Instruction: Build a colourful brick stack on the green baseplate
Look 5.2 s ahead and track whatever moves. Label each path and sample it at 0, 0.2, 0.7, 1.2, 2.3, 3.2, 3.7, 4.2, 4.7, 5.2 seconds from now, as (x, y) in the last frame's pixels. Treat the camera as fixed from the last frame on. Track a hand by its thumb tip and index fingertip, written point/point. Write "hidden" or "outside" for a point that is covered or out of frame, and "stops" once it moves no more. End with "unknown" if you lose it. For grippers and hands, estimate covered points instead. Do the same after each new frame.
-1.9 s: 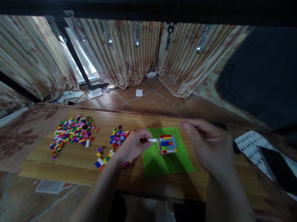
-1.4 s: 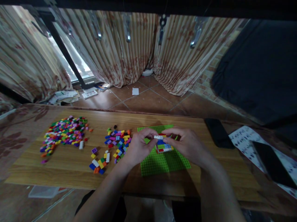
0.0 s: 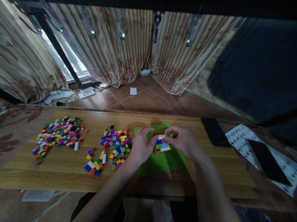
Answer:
white brick: (161, 136) (162, 137) (161, 137) hidden hidden (155, 139) hidden hidden hidden hidden
white brick: (104, 158) (104, 158) (104, 158) (104, 158) hidden hidden (158, 136) (150, 142) (151, 144) (163, 135)
small yellow brick: hidden hidden hidden hidden hidden hidden (156, 132) (153, 135) (150, 138) (146, 141)
left hand: (156, 136)/(155, 132) (156, 136)/(156, 132) (156, 136)/(156, 133) (158, 137)/(157, 133) (108, 116)/(111, 117) (74, 115)/(77, 117) (141, 129)/(142, 129) (155, 136)/(154, 137) (154, 139)/(153, 141) (152, 134)/(153, 140)
right hand: (166, 137)/(165, 135) (168, 131)/(166, 131) (162, 134)/(162, 132) (161, 134)/(162, 135) (132, 149)/(128, 149) (104, 163)/(98, 158) (156, 139)/(158, 129) (151, 145)/(152, 130) (152, 149)/(151, 134) (161, 139)/(162, 130)

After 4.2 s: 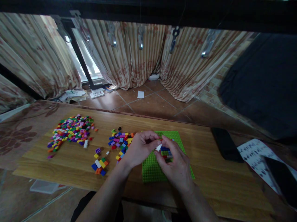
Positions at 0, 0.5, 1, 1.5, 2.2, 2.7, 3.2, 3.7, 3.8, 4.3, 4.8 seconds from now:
white brick: (159, 147) (159, 150) (172, 142) (166, 147) stops
small yellow brick: (161, 141) (158, 144) (154, 146) hidden hidden hidden hidden hidden hidden hidden hidden
left hand: (163, 143)/(162, 143) (163, 145)/(161, 147) (160, 140)/(161, 146) (167, 147)/(163, 155) (164, 146)/(165, 149) (166, 147)/(167, 149) (166, 147)/(167, 150) (165, 143)/(165, 145) (165, 143)/(164, 143) (166, 143)/(163, 143) (164, 140)/(162, 141)
right hand: (159, 151)/(161, 136) (159, 155)/(160, 139) (170, 146)/(171, 137) (164, 152)/(162, 143) (172, 147)/(170, 146) (173, 144)/(172, 139) (171, 144)/(172, 140) (172, 142)/(172, 134) (171, 141)/(171, 133) (170, 141)/(168, 135) (175, 139)/(171, 134)

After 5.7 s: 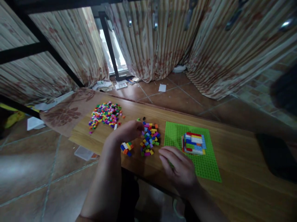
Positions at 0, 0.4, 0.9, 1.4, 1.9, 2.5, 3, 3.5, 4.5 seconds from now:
long yellow brick: (129, 146) (129, 146) (136, 141) (144, 136) (153, 130) hidden hidden (159, 125) (199, 137)
left hand: (140, 134)/(143, 135) (135, 134)/(139, 136) (134, 127)/(138, 126) (134, 120)/(135, 121) (152, 134)/(152, 137) (154, 132)/(153, 135) (148, 122)/(146, 121) (159, 128)/(159, 126) (195, 142)/(200, 142)
right hand: (163, 157)/(158, 153) (150, 160)/(144, 158) (133, 154)/(127, 146) (133, 145)/(128, 136) (152, 136)/(158, 121) (154, 131)/(154, 131) (153, 133)/(151, 132) (159, 134)/(155, 133) (211, 136)/(206, 136)

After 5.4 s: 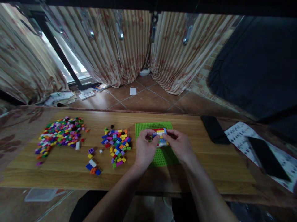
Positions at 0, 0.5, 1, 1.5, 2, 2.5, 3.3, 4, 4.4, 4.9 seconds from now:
long yellow brick: (161, 133) (159, 140) stops
lilac brick: hidden hidden hidden hidden hidden (142, 137) (156, 136) hidden hidden hidden
left hand: (157, 136)/(155, 134) (143, 130)/(144, 129) (118, 122)/(118, 121) (108, 139)/(111, 138) (110, 148)/(111, 146) (142, 141)/(141, 140) (153, 138)/(157, 138) (155, 137)/(156, 138) (156, 137)/(155, 137) (157, 137)/(152, 134)
right hand: (162, 134)/(163, 131) (171, 126)/(168, 128) (158, 146)/(157, 127) (161, 141)/(162, 128) (166, 131)/(168, 125) (166, 128)/(165, 127) (163, 132)/(162, 130) (156, 133)/(157, 130) stops

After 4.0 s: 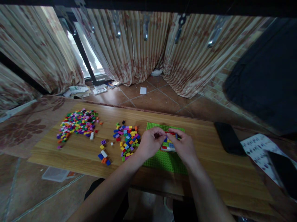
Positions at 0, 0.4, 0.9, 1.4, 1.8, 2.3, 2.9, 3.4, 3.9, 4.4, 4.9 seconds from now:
light blue brick: hidden hidden hidden hidden hidden hidden hidden hidden hidden (129, 128) (164, 140)
left hand: (166, 137)/(166, 138) (167, 137)/(165, 136) (168, 137)/(163, 134) (153, 125)/(153, 125) (129, 118)/(128, 118) (120, 135)/(125, 132) (121, 137)/(125, 136) (120, 135)/(123, 135) (120, 138)/(123, 138) (133, 132)/(134, 131) (162, 144)/(166, 141)
right hand: (167, 133)/(167, 131) (166, 133)/(166, 131) (165, 132)/(166, 132) (188, 126)/(183, 128) (189, 127)/(185, 129) (185, 128)/(181, 129) (183, 128)/(180, 129) stops

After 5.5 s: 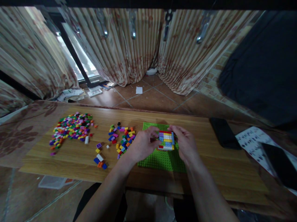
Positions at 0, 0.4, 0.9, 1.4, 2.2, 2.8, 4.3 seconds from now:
left hand: (159, 142)/(161, 134) (161, 141)/(161, 132) (161, 142)/(161, 131) (161, 141)/(161, 131) (104, 130)/(108, 127) (112, 133)/(112, 132) (155, 139)/(153, 143)
right hand: (172, 126)/(170, 129) (167, 128)/(167, 128) (160, 136)/(163, 129) (160, 136)/(162, 129) (177, 127)/(177, 127) (174, 128)/(174, 128) (161, 144)/(155, 141)

